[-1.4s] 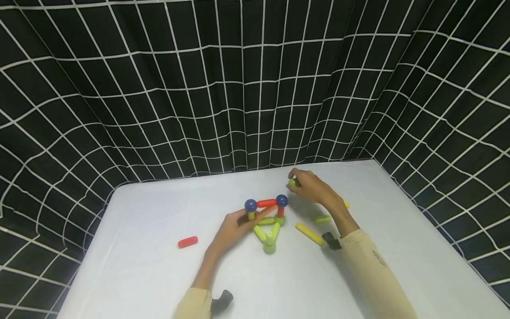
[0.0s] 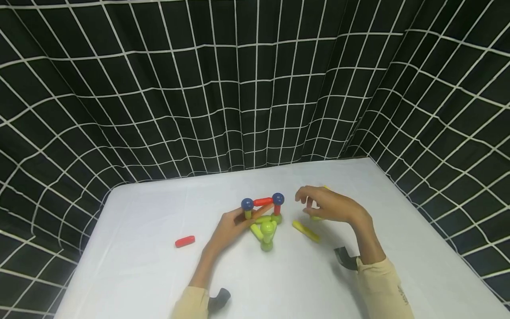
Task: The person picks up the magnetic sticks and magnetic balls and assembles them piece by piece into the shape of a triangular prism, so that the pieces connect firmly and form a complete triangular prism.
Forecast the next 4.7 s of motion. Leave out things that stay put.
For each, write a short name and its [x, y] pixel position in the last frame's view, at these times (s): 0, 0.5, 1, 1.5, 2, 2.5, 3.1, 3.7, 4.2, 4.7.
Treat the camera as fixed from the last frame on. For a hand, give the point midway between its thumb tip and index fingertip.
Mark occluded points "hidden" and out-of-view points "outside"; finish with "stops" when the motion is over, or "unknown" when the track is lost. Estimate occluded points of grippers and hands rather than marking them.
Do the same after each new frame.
green magnetic ball: [268, 228] [268, 228] [268, 228] [268, 228] [268, 228] [268, 228] [268, 228] [268, 228] [268, 228] [279, 210]
short lime green magnetic stick: [318, 218] [312, 212] [277, 214] [275, 214] [275, 212] [275, 212] [275, 212] [275, 212] [275, 212] [269, 197]
short red magnetic stick: [185, 241] [185, 241] [185, 241] [185, 241] [185, 241] [185, 241] [193, 236] [254, 220] [259, 217] [262, 210]
left hand: [260, 217] [261, 217] [261, 217] [261, 217] [261, 217] [257, 217] [206, 237] [265, 223] [268, 217] [262, 223]
right hand: [306, 210] [315, 214] [285, 216] [281, 215] [282, 208] [279, 218] [275, 219] [276, 220] [277, 217] [310, 225]

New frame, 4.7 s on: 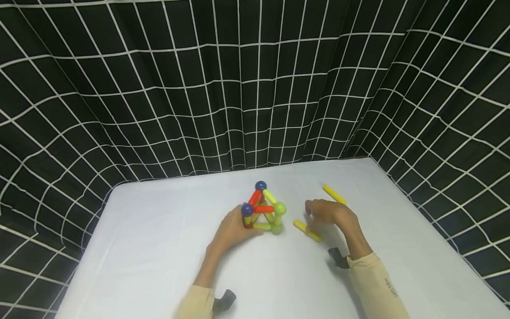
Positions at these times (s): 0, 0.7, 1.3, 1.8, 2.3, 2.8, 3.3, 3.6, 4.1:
green magnetic ball: [280, 209] [277, 199] [277, 200] [272, 208] [259, 215] [252, 208] stops
short lime green magnetic stick: [270, 197] [264, 191] [264, 191] [267, 194] [271, 205] [268, 207] stops
short red magnetic stick: [264, 209] [263, 204] [263, 204] [256, 202] [255, 202] [258, 196] stops
long yellow magnetic stick: [307, 230] [265, 220] [263, 215] [256, 214] [253, 209] hidden hidden hidden hidden
long yellow magnetic stick: [335, 195] [335, 195] [335, 195] [335, 195] [335, 195] [334, 199] [315, 225] [268, 222] [265, 218]
left hand: [263, 222] [263, 216] [264, 216] [253, 215] [261, 213] [260, 221] [262, 218] stops
right hand: [311, 224] [275, 228] [276, 219] [283, 227] [306, 219] [337, 202] [327, 231] [284, 232] [282, 225]

